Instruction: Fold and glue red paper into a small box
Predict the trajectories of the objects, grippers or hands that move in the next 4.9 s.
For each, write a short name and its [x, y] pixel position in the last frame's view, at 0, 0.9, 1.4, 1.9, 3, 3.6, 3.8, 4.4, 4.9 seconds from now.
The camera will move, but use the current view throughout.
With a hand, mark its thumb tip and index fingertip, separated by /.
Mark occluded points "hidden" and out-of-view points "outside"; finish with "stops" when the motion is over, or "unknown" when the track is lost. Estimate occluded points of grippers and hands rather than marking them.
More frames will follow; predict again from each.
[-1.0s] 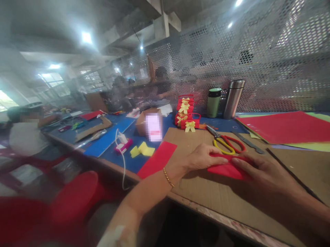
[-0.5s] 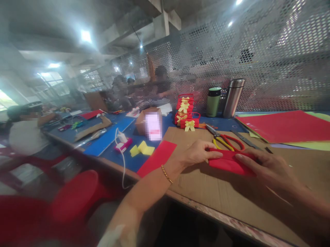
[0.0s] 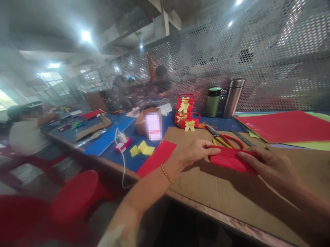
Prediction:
small folded red paper: [233, 160] [229, 159] [226, 161] [227, 169] [205, 154] stops
long red paper sheet: [157, 158] [157, 158] [157, 158] [157, 158] [154, 161] [167, 178] [183, 185] [211, 195] [215, 188]
left hand: [227, 151]/[215, 157] [225, 151]/[220, 157] [230, 155]/[227, 159] [230, 162]/[228, 168] [184, 167]/[178, 154] [184, 199]/[190, 182] [197, 205]/[211, 195] [182, 195]/[190, 191] [188, 184]/[191, 185]

